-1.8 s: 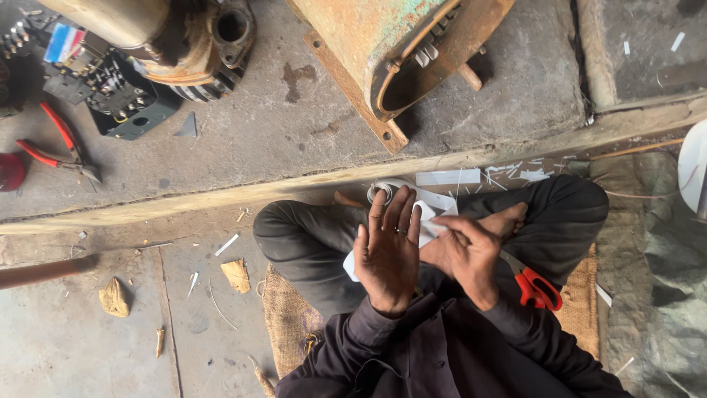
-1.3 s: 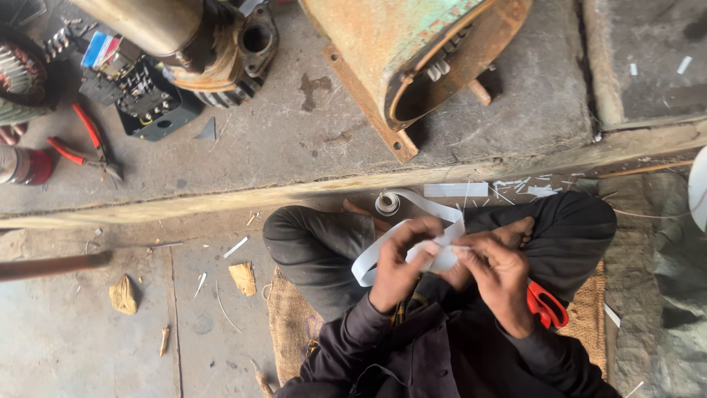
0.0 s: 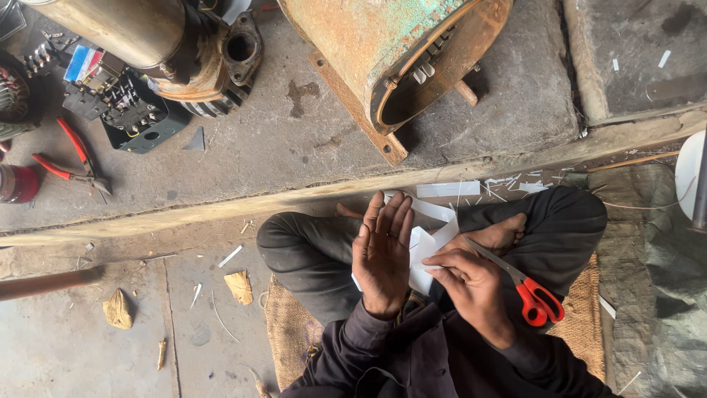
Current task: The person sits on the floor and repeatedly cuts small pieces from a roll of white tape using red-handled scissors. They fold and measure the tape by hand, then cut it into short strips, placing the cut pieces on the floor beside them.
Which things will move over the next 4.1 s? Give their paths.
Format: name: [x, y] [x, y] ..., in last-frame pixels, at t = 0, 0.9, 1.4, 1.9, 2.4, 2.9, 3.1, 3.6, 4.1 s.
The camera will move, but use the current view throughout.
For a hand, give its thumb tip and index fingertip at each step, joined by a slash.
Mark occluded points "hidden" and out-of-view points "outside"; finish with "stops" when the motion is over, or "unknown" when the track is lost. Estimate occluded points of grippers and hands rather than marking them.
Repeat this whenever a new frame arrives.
roll of white tape with long unrolled end: [429, 245] [446, 239] [446, 243] stops
left hand: [365, 229]/[385, 196] [438, 241]/[440, 236] [433, 231]/[438, 224] [436, 233]/[443, 225] [440, 236]/[441, 229] stops
right hand: [435, 265]/[430, 258] [452, 234]/[455, 223] [451, 235]/[454, 228] [457, 234]/[461, 228] [458, 230]/[461, 229] stops

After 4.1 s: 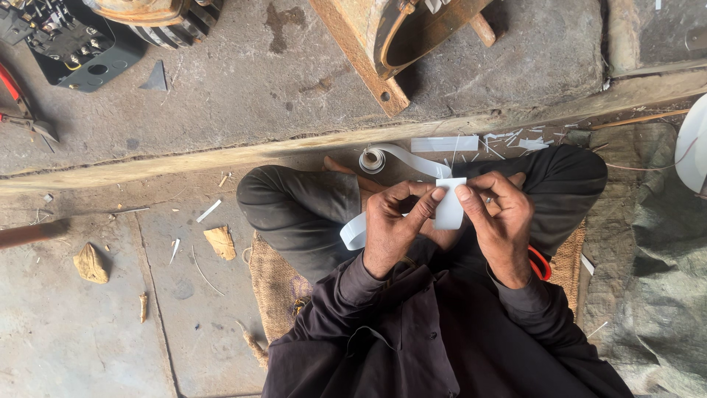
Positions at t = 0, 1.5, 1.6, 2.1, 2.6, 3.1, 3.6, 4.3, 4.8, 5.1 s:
roll of white tape with long unrolled end: [449, 202] [444, 194] [442, 189] [427, 191] [428, 195] [428, 199] [420, 189] [396, 197] [397, 197] [405, 201]
left hand: [441, 196]/[442, 191] [436, 191]/[433, 185] [433, 187]/[431, 183] [408, 174]/[408, 169] [423, 172]/[446, 165] [430, 174]/[450, 174] [409, 159]/[427, 167] [346, 150]/[361, 144] [346, 152]/[361, 144] [355, 177]/[324, 148]
right hand: [461, 190]/[463, 191] [457, 189]/[458, 186] [451, 191]/[451, 187] [432, 209]/[429, 208] [432, 208]/[432, 193] [437, 206]/[439, 204] [428, 214]/[425, 205] [401, 211]/[397, 203] [402, 209]/[398, 208] [408, 212]/[409, 215]

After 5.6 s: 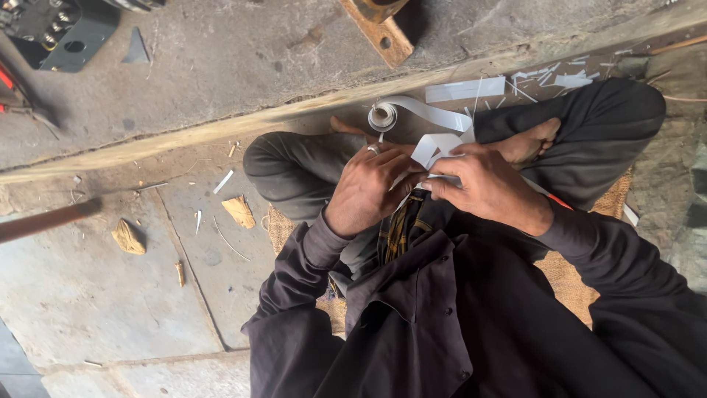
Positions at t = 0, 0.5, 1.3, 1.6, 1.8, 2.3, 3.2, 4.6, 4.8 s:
red-handled scissors: [558, 201] [543, 202] [549, 199] [490, 223] [449, 227] [423, 204] [414, 204] [409, 210] [408, 209]
roll of white tape with long unrolled end: [436, 148] [425, 127] [439, 110] [443, 101] [438, 94] [454, 105] stops
left hand: [419, 181]/[416, 167] [366, 161]/[363, 158] [375, 161]/[376, 161] [383, 159]/[385, 160] [380, 156]/[382, 154] [391, 164]/[390, 162] [401, 162]/[396, 162] [411, 172]/[402, 170] [411, 171]/[401, 171]
right hand: [427, 187]/[433, 176] [561, 223]/[569, 201] [548, 226]/[550, 197] [492, 265]/[468, 225] [467, 268]/[440, 226] [430, 246]/[418, 201] [431, 242]/[421, 196] [433, 245]/[428, 202] [433, 244]/[427, 200]

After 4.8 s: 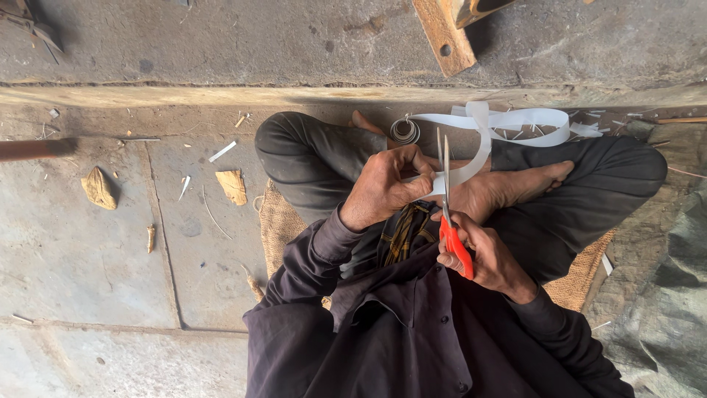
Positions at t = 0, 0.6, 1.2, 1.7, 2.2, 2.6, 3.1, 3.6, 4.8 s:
red-handled scissors: [447, 219] [448, 218] [462, 221] [530, 257] [565, 271] stops
roll of white tape with long unrolled end: [479, 128] [482, 128] [478, 120] [478, 120] [478, 120] [477, 130] [536, 130] [498, 136] [493, 137]
short white tape strip: hidden hidden [427, 182] [419, 148] [455, 162] [416, 142] [454, 169] [477, 197] [481, 192]
left hand: [436, 183]/[424, 180] [438, 185]/[426, 184] [427, 176]/[419, 175] [411, 148]/[411, 141] [449, 169]/[443, 160] [409, 154]/[407, 145] [432, 187]/[436, 172] [465, 185]/[466, 176] [465, 183]/[470, 176]
right hand: [437, 258]/[437, 214] [438, 257]/[438, 214] [453, 260]/[462, 211] [527, 289]/[540, 270] [467, 199]/[477, 172] [481, 180]/[485, 159] [586, 203]/[593, 192] [496, 184]/[505, 168] [492, 191]/[511, 164]

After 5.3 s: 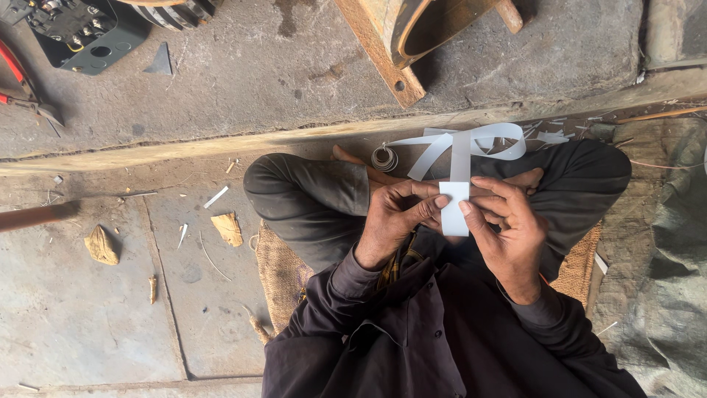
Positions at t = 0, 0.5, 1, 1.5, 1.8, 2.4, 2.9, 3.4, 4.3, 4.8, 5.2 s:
roll of white tape with long unrolled end: [461, 155] [461, 155] [460, 155] [451, 160] [453, 160] [445, 158] [435, 150] [438, 156] [454, 155] [455, 155] [418, 155]
short white tape strip: [454, 208] [455, 209] [455, 208] [432, 191] [412, 178] [406, 175] [410, 171] [405, 172] [413, 197] [342, 194] [395, 185]
left hand: [438, 202]/[444, 195] [438, 203]/[444, 195] [440, 201]/[444, 193] [414, 178]/[414, 171] [380, 160]/[381, 154] [371, 160]/[373, 155] [388, 166]/[388, 159] [376, 160]/[377, 154] [427, 209]/[423, 185] [419, 206]/[417, 200] [390, 181]/[386, 176]
right hand: [463, 204]/[477, 178] [464, 205]/[477, 179] [464, 204]/[478, 177] [435, 227]/[429, 213] [440, 225]/[437, 213] [432, 212]/[433, 200] [418, 194]/[423, 193] [434, 203]/[435, 201] [438, 216]/[439, 204] [447, 208]/[447, 194] [531, 237]/[544, 223]

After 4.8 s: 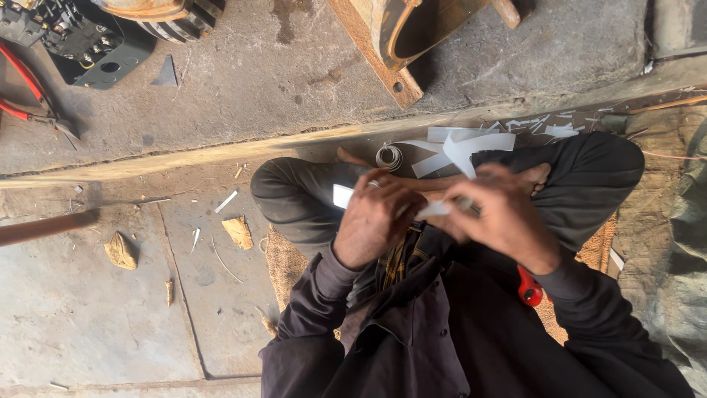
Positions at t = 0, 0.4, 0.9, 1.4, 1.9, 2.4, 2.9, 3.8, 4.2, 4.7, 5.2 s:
red-handled scissors: [529, 287] [529, 287] [522, 258] [524, 263] [524, 263] [524, 263] [522, 261] [480, 270] [459, 248] [456, 240] [455, 239]
roll of white tape with long unrolled end: [457, 155] [421, 155] [435, 159] [445, 169] [450, 169] [438, 163] [446, 163] stops
short white tape strip: [345, 197] [398, 186] [408, 186] [414, 198] [417, 198] [412, 191] [419, 193] [416, 195] [419, 199] stops
left hand: [422, 207]/[420, 201] [392, 183]/[389, 178] [401, 181]/[402, 176] [425, 192]/[420, 188] [433, 203]/[429, 184] [417, 193]/[417, 182] [418, 190]/[424, 182] [416, 192]/[422, 182] [423, 194]/[428, 186] [425, 194]/[430, 189] [429, 193]/[429, 186]
right hand: [451, 208]/[450, 194] [538, 236]/[552, 220] [527, 278]/[531, 248] [432, 206]/[421, 195] [439, 205]/[436, 196] [522, 241]/[531, 229] [531, 287]/[534, 257] [502, 310]/[461, 270] [469, 291]/[451, 233] [473, 276]/[460, 228] [486, 265]/[461, 226]

